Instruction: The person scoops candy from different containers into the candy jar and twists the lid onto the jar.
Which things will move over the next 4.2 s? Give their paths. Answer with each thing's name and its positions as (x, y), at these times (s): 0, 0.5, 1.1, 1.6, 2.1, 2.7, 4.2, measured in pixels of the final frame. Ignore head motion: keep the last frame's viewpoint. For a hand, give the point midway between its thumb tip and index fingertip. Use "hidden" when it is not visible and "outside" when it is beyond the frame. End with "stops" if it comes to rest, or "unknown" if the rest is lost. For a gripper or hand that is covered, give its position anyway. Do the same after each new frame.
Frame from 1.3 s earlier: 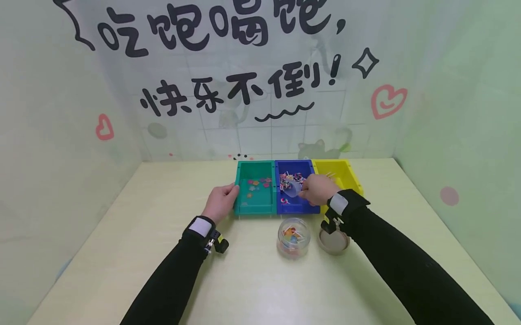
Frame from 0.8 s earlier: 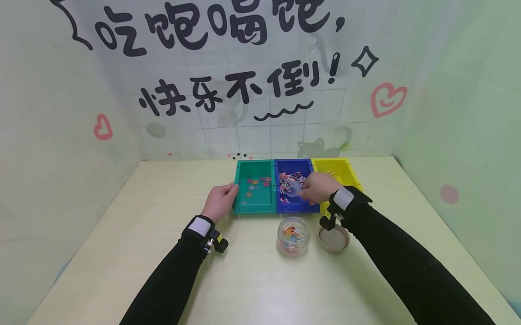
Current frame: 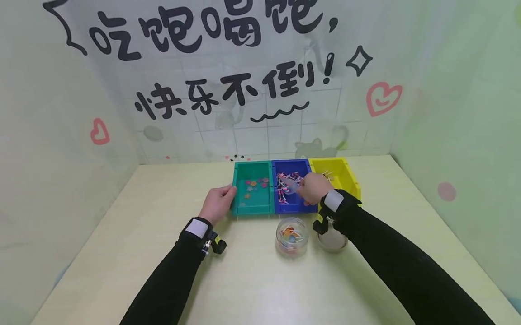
translucent plastic scoop: (291, 185) (291, 183) (293, 182) (297, 179) (301, 175) (306, 176) (320, 182)
scoopful of small swirl lollipop candies: hidden hidden hidden hidden (291, 174) (296, 174) (307, 180)
left hand: (234, 185) (233, 185) (233, 185) (233, 186) (232, 186) (226, 180) (267, 207)
right hand: (295, 193) (296, 186) (304, 191) (306, 191) (310, 187) (319, 185) (341, 192)

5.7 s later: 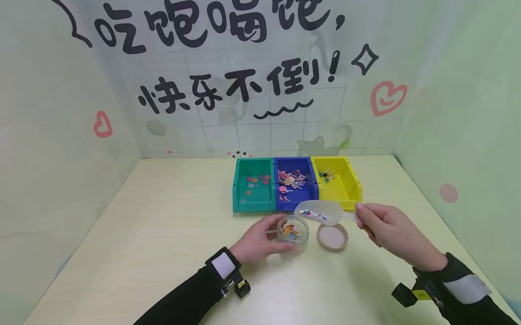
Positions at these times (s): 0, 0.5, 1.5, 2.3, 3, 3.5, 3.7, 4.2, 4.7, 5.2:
translucent plastic scoop: (323, 213) (318, 222) (320, 221) (321, 220) (332, 190) (344, 180) (347, 180) (350, 179) (347, 184) (345, 186)
scoopful of small swirl lollipop candies: (313, 215) (311, 226) (291, 233) (291, 233) (291, 233) (291, 233) (291, 233) (291, 233) (291, 233) hidden
left hand: (287, 228) (287, 228) (286, 228) (283, 223) (259, 187) (240, 174) (233, 173) (229, 175) (233, 181) (234, 181)
right hand: (349, 216) (342, 222) (339, 215) (343, 217) (348, 204) (358, 195) (359, 194) (360, 191) (354, 192) (346, 194)

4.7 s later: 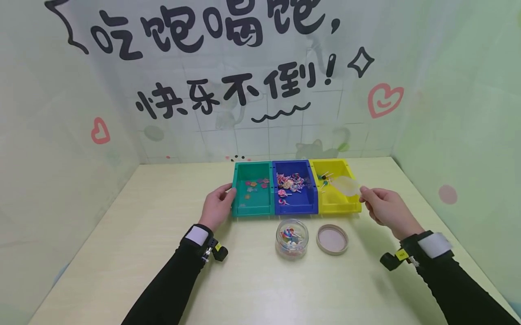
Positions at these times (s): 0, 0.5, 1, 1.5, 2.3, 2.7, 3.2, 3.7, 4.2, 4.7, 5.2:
translucent plastic scoop: (346, 186) (344, 188) (339, 184) (328, 184) (327, 185) (326, 185) (329, 180) (327, 184) (329, 184) (338, 178) (341, 178)
scoopful of colorful ball lollipops: (325, 178) (325, 178) (325, 178) (322, 178) (321, 177) (320, 175) (320, 173) (321, 175) (322, 174) (338, 180) (341, 180)
right hand: (353, 195) (345, 196) (339, 195) (327, 196) (329, 193) (328, 195) (332, 194) (329, 195) (332, 197) (340, 195) (348, 196)

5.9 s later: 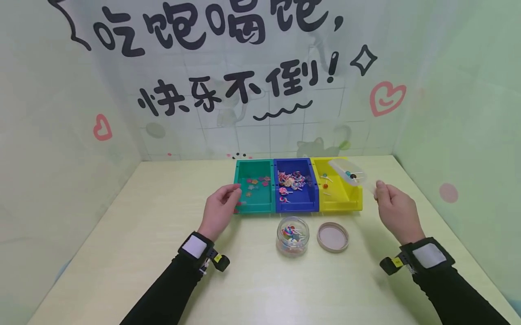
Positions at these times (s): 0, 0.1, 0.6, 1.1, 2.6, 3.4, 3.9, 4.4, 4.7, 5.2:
translucent plastic scoop: (350, 173) (350, 174) (351, 176) (350, 182) (327, 222) (326, 222) (324, 220) (324, 212) (327, 208) (325, 194)
scoopful of colorful ball lollipops: (352, 175) (352, 176) (355, 177) (353, 185) (298, 236) stops
left hand: (238, 187) (243, 190) (274, 215) (288, 229) (287, 230) (288, 230) (287, 228) (284, 223) (279, 212) (248, 182)
right hand: (370, 191) (372, 192) (380, 193) (381, 198) (355, 219) (355, 221) (353, 225) (351, 229) (350, 225) (348, 212)

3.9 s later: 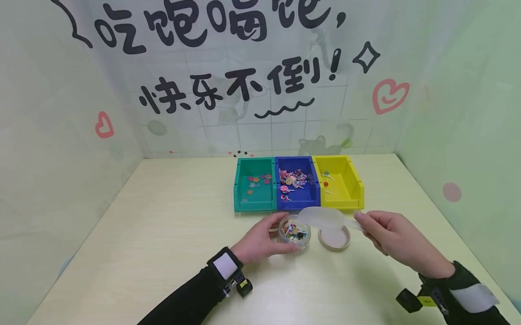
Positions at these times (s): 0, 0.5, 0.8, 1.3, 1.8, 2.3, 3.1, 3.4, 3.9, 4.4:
translucent plastic scoop: (325, 218) (326, 210) (328, 206) (326, 193) (323, 180) (322, 170) (308, 190) (306, 190) (301, 183) (296, 182)
left hand: (287, 227) (285, 221) (280, 211) (249, 181) (233, 175) (234, 179) (233, 188) (233, 189) (237, 187) (237, 186)
right hand: (355, 224) (352, 227) (351, 224) (349, 211) (344, 194) (340, 183) (314, 190) (312, 193) (303, 190) (300, 192)

